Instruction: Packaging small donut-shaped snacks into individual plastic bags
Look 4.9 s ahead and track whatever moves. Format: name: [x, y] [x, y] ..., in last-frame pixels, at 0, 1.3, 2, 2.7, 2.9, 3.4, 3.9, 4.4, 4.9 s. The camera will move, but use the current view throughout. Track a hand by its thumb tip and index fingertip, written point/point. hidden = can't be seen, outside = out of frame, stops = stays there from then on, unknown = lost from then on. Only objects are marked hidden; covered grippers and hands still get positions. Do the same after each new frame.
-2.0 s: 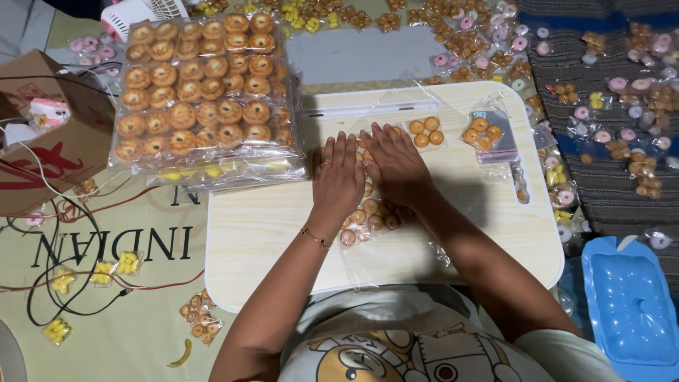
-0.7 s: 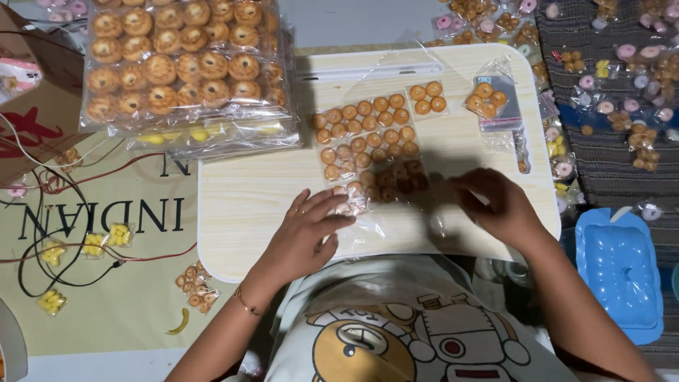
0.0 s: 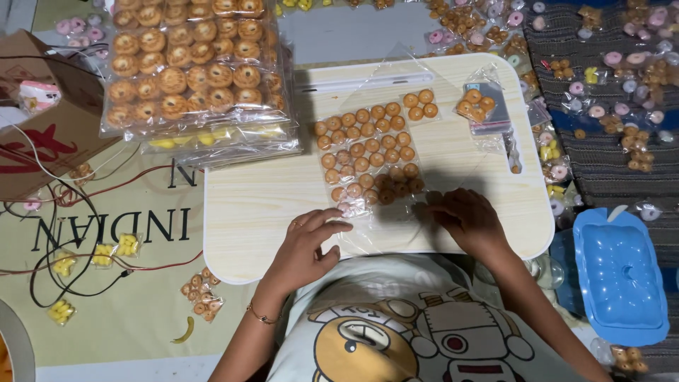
small packet of four brown donuts: [420, 105] [420, 105] [420, 105] [420, 105] [420, 105] [449, 95] hidden hidden hidden
small packet of four brown donuts: [475, 105] [475, 105] [475, 105] [472, 101] [471, 92] [474, 82] hidden hidden hidden
left hand: [338, 250]/[350, 229] [355, 242]/[355, 221] [336, 198]/[333, 204] [338, 195]/[330, 184] [337, 196]/[330, 184] [335, 193]/[330, 179] [335, 191]/[324, 169] [333, 187]/[323, 173] [331, 187]/[323, 174]
right hand: [437, 211]/[429, 207] [438, 210]/[435, 206] [426, 185]/[429, 192] [462, 107]/[485, 77] [456, 106]/[469, 95] [450, 93]/[462, 72] [390, 214]/[387, 197] [393, 200]/[386, 180] [377, 179]/[382, 169]

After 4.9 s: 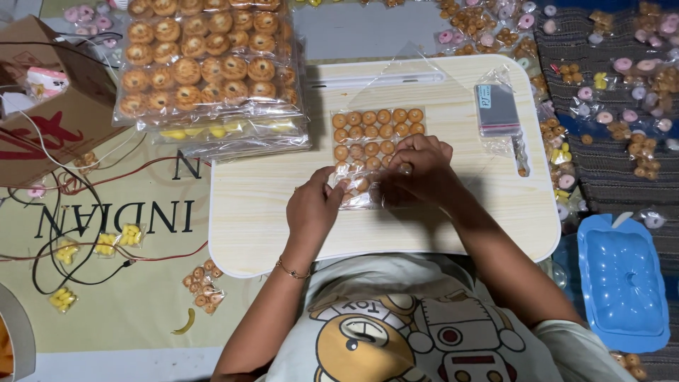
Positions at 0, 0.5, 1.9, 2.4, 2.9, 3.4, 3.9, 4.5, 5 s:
large clear bag filled with brown donut snacks: [379, 156] [381, 157] [401, 136] [436, 123] [276, 24] [189, 36] [198, 47] stops
left hand: [342, 186]/[333, 172] [342, 187]/[333, 172] [363, 167]/[370, 171] [407, 176]/[403, 161] [221, 19]/outside [133, 44]/[121, 0] [118, 187]/[105, 178] [409, 193]/[412, 159] [410, 191]/[413, 158]
right hand: [387, 179]/[392, 169] [437, 135]/[439, 137] [423, 148]/[412, 129] [502, 152]/[464, 136] [394, 35]/outside [265, 66]/[265, 20] [454, 121]/[446, 104] [581, 116]/[581, 106] [582, 145]/[558, 136]

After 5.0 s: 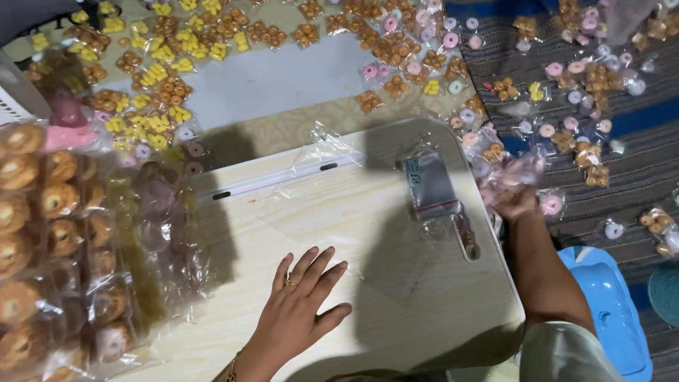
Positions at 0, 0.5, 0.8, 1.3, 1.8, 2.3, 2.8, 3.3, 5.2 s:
empty clear plastic bag: [334, 207] [334, 207] [334, 207] [334, 207] [322, 244] [355, 273] [388, 229] [325, 231] [331, 250]
left hand: [348, 308]/[344, 267] [348, 307]/[341, 267] [350, 304]/[346, 264] [335, 298]/[341, 279] [325, 300]/[324, 293] [312, 268]/[315, 271] [308, 300]/[313, 281] [342, 298]/[340, 274] [366, 326]/[345, 274]
right hand: [529, 171]/[504, 163] [515, 170]/[521, 168] [495, 148]/[505, 127] [367, 233]/[364, 194] [381, 214]/[371, 193] [408, 239]/[369, 237] [426, 181]/[431, 181] [381, 219]/[397, 192] [327, 290]/[310, 246]

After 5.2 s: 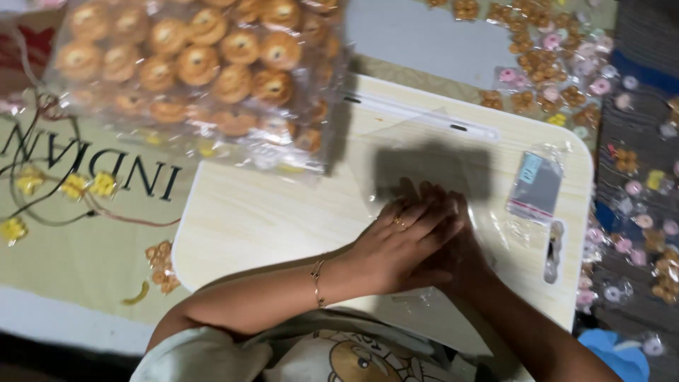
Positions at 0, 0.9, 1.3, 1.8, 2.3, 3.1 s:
empty clear plastic bag: [430, 202] [419, 202] [390, 197] [392, 195] [420, 211] [390, 197]
left hand: [451, 275]/[459, 221] [443, 240]/[438, 205] [422, 252]/[436, 199] [422, 244]/[438, 206] [428, 269]/[452, 239] [408, 298]/[436, 247]
right hand: [393, 237]/[400, 191] [386, 269]/[378, 224] [397, 243]/[399, 208] [401, 242]/[412, 205] [433, 330]/[430, 282] [537, 257]/[559, 247]

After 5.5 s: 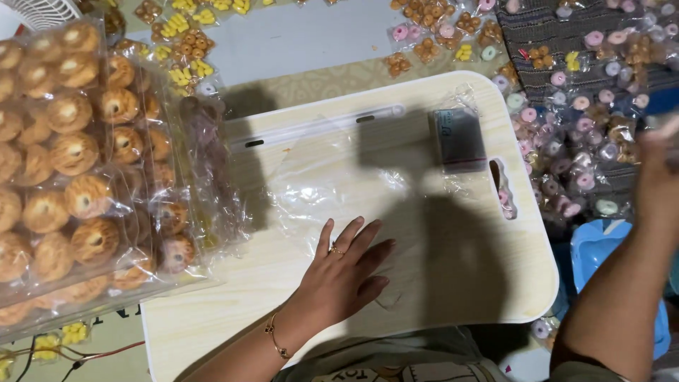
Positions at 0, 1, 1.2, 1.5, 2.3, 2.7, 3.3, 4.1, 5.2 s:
empty clear plastic bag: [339, 207] [349, 208] [353, 210] [352, 206] [352, 235] [363, 239] [374, 246] [372, 248] [369, 247]
small packet with a lilac donut: hidden hidden hidden [411, 250] [340, 209] [340, 217] [341, 200] [346, 196] [349, 187]
left hand: [383, 279]/[391, 246] [378, 274]/[395, 244] [381, 274]/[397, 244] [382, 275]/[398, 243] [415, 329]/[433, 288] [343, 252]/[327, 206] stops
right hand: [623, 143]/[663, 128] [444, 289]/[433, 288] [419, 281]/[416, 273] [417, 283]/[415, 262] [351, 248]/[335, 219] [349, 248]/[339, 235] [350, 249]/[339, 220] [350, 254]/[340, 225] [345, 252]/[341, 217]

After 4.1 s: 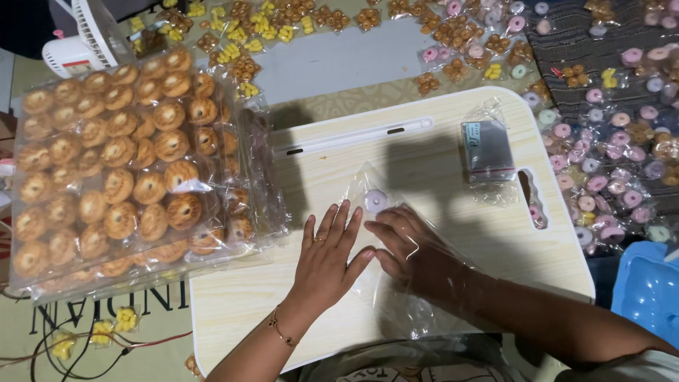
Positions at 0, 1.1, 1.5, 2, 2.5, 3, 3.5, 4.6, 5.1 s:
empty clear plastic bag: [398, 255] [396, 252] [397, 251] [395, 251] [395, 250] [403, 247] [410, 249] [400, 247] [402, 244]
small packet with a lilac donut: [375, 201] [377, 191] [375, 185] stops
left hand: [374, 253]/[360, 210] [372, 255]/[360, 211] [371, 255]/[360, 212] [372, 255]/[361, 211] [370, 256]/[360, 213] [365, 254]/[355, 210] [369, 255]/[358, 212] [384, 229]/[385, 188] [385, 227]/[386, 188]
right hand: [377, 255]/[367, 227] [372, 252]/[369, 219] [374, 253]/[369, 215] [373, 253]/[369, 217] [372, 254]/[372, 216] [376, 251]/[371, 214] [375, 254]/[373, 217] [375, 255]/[373, 223] [374, 257]/[372, 223]

